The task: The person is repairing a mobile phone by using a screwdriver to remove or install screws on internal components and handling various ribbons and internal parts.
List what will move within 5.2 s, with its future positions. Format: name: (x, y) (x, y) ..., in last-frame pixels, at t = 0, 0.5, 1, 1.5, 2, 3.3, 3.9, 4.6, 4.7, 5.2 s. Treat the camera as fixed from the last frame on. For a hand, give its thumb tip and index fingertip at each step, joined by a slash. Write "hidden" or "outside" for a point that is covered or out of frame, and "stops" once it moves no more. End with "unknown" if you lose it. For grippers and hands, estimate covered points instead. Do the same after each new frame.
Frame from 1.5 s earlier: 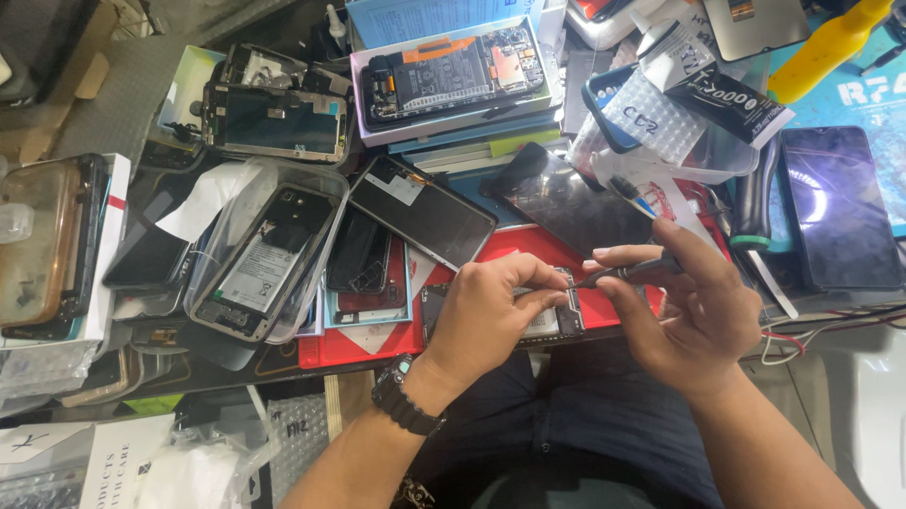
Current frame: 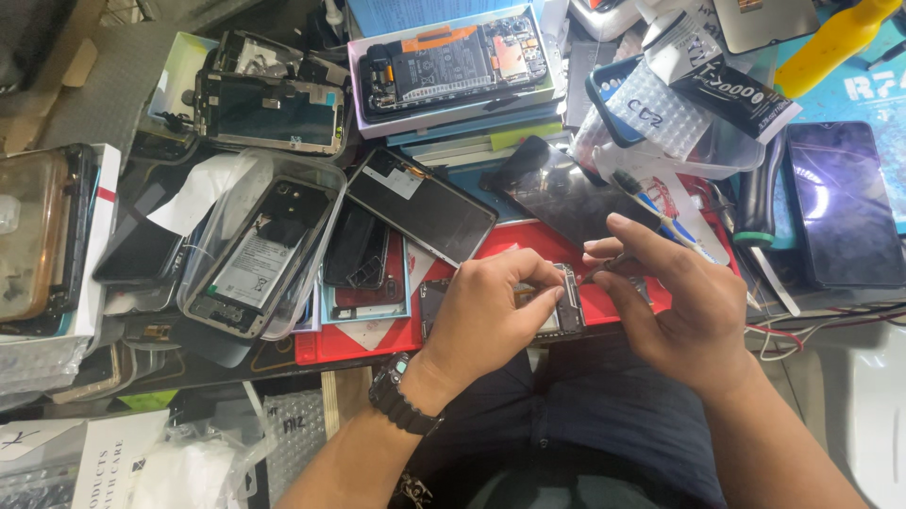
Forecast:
dark precision screwdriver: (620, 263) (629, 259) (631, 268) (628, 285) (627, 279) (635, 279) stops
right hand: (599, 275)/(618, 218) (615, 263)/(637, 223) (623, 264)/(638, 243) (620, 284)/(667, 242) (617, 279)/(662, 236) (627, 281)/(678, 238) (627, 281)/(677, 237) (628, 277)/(683, 232) stops

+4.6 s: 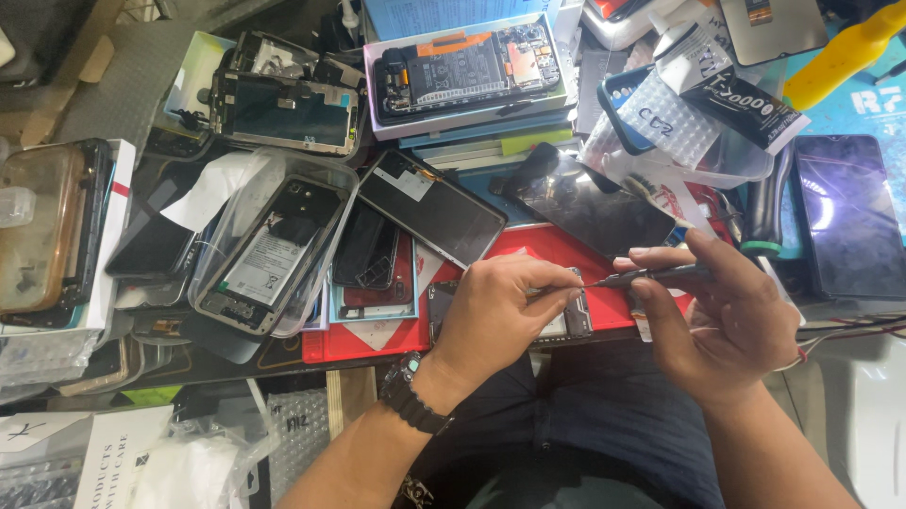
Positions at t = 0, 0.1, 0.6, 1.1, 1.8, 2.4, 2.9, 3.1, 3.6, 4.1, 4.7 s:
dark precision screwdriver: (651, 274) (652, 275) (653, 279) (644, 291) (626, 296) (621, 297) (624, 297) (620, 298) (623, 288) (634, 285) (632, 282)
left hand: (577, 292)/(576, 278) (577, 293)/(576, 279) (573, 293)/(575, 278) (572, 298)/(573, 288) (572, 303)/(573, 293) (570, 305)/(571, 295) (568, 304)/(571, 294) (568, 303)/(569, 295) (568, 301)/(570, 287) (569, 304)/(567, 292) (568, 304)/(563, 290)
right hand: (639, 276)/(695, 232) (639, 277)/(695, 230) (643, 279)/(697, 233) (623, 294)/(658, 249) (603, 300)/(601, 248) (600, 298)/(601, 245) (601, 297)/(603, 244) (609, 300)/(596, 259) (612, 287)/(634, 248) (618, 288)/(661, 246) (620, 285)/(663, 241)

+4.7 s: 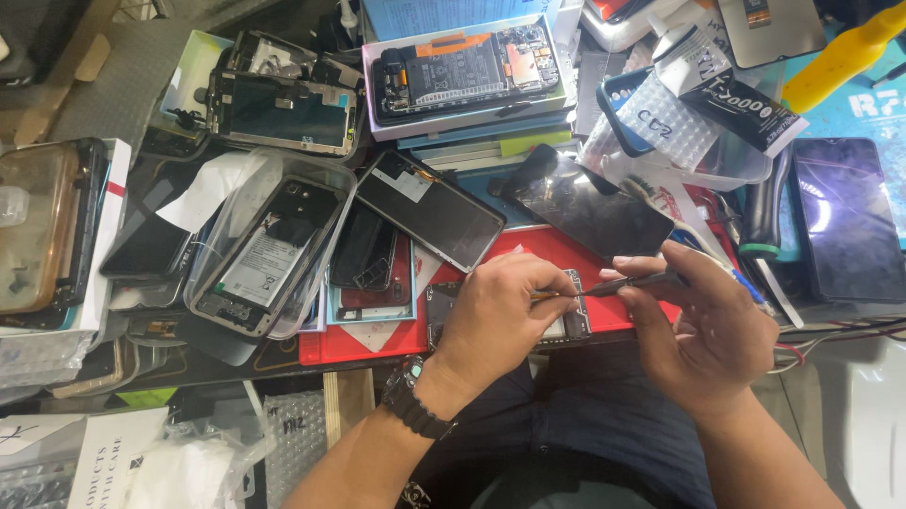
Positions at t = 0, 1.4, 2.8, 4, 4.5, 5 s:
dark precision screwdriver: (637, 281) (629, 265) (601, 270) (471, 271) (395, 308) (388, 311)
left hand: (572, 303)/(568, 289) (577, 358)/(573, 301) (570, 347)/(572, 299) (541, 401)/(538, 377) (358, 338)/(349, 328) (354, 335)/(350, 335)
right hand: (625, 285)/(670, 241) (615, 273)/(622, 219) (589, 280)/(588, 230) (470, 282)/(472, 224) (399, 326)/(376, 289) (399, 324)/(376, 284)

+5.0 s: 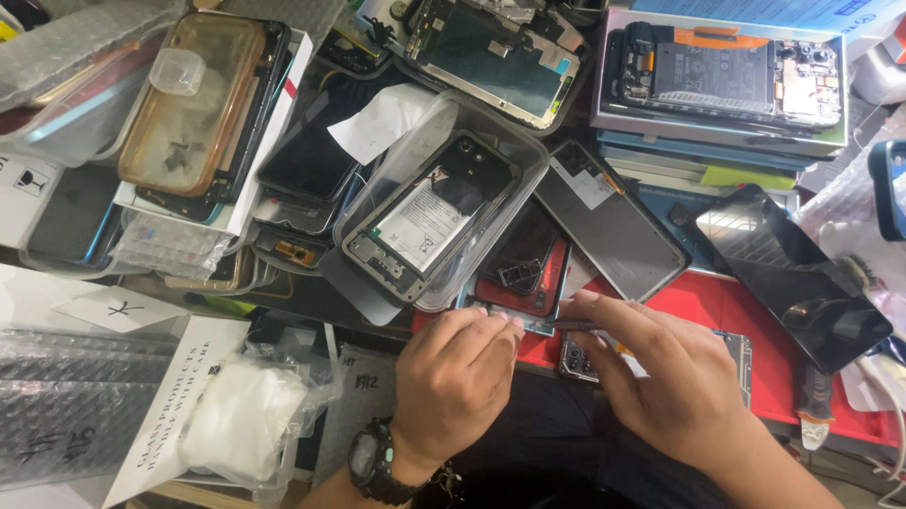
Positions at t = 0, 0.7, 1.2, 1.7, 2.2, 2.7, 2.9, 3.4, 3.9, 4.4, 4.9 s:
dark precision screwdriver: (580, 325) (597, 333) (593, 334) (592, 335) (600, 335) (607, 331) (607, 332) (625, 342) (887, 421) (884, 441) (880, 436)
left hand: (518, 332)/(515, 332) (533, 343)/(518, 314) (537, 335)/(534, 320) (540, 332)/(533, 317) (537, 331)/(533, 318) (541, 334)/(534, 318) (540, 334)/(534, 318) (545, 337)/(538, 324) (645, 420)/(659, 411) (733, 434)/(758, 423) (749, 442)/(767, 426)
right hand: (578, 340)/(589, 296) (590, 349)/(592, 303) (587, 351)/(584, 307) (586, 352)/(582, 311) (589, 353)/(586, 312) (588, 342)/(642, 296) (586, 343)/(643, 297) (619, 361)/(685, 304) (868, 413)/outside (856, 430)/outside (837, 430)/outside

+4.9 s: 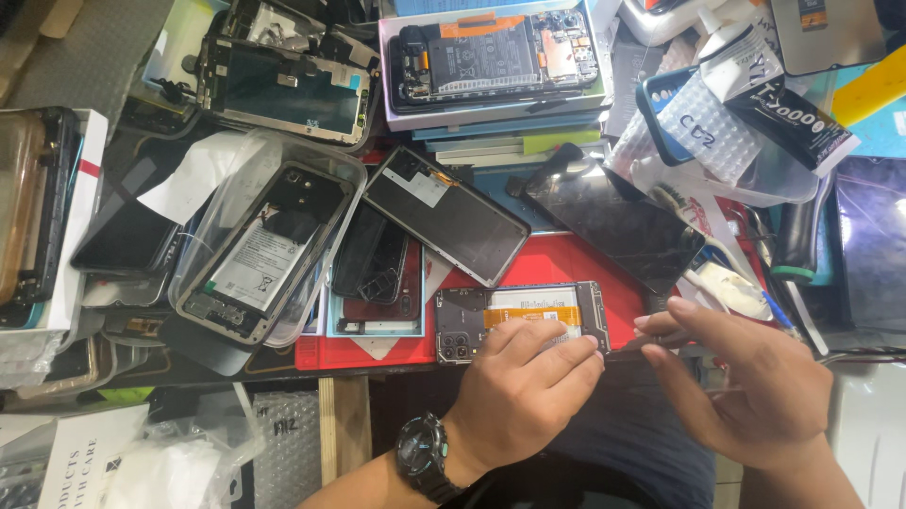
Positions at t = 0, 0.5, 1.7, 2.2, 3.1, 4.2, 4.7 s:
dark precision screwdriver: (668, 339) (648, 329) (650, 317) (645, 327) (677, 334) stops
opened phone with white battery and orange ribbon cable: (522, 322) (517, 318) (519, 302) stops
left hand: (586, 378)/(595, 359) (588, 361)/(595, 343) (595, 345)/(598, 329) (587, 346)/(598, 330) (600, 339)/(592, 332) stops
right hand: (648, 344)/(679, 297) (643, 349)/(648, 307) (651, 330)/(654, 291) (637, 324)/(645, 293) (644, 338)/(721, 300) (646, 341)/(735, 305) (643, 339)/(734, 307)

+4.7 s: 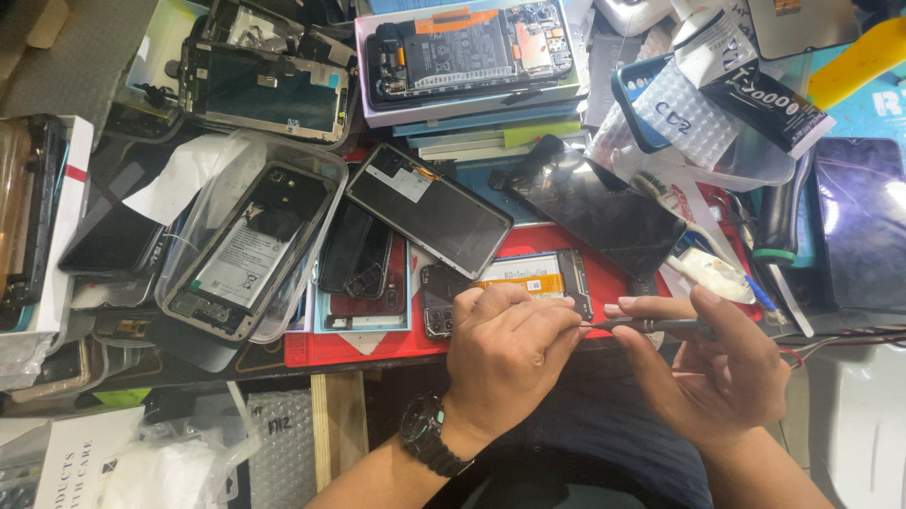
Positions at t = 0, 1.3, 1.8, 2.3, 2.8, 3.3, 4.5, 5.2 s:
dark precision screwdriver: (658, 325) (635, 314) (607, 316) (597, 317) (598, 313) (587, 319) (432, 334) (442, 350)
opened phone with white battery and orange ribbon cable: (505, 294) (502, 294) (501, 297) (497, 296) (497, 297) (496, 299) (478, 296) (478, 296)
left hand: (580, 329)/(574, 319) (589, 341)/(565, 284) (576, 353)/(562, 331) (564, 369)/(560, 326) (566, 367)/(563, 332) (567, 367)/(562, 335) (527, 375)/(531, 354) (527, 383)/(533, 364)
right hand: (624, 329)/(707, 292) (603, 316)/(650, 273) (598, 317)/(601, 279) (579, 325)/(591, 276) (600, 321)/(603, 275) (583, 332)/(591, 282) (439, 349)/(428, 328) (454, 363)/(436, 336)

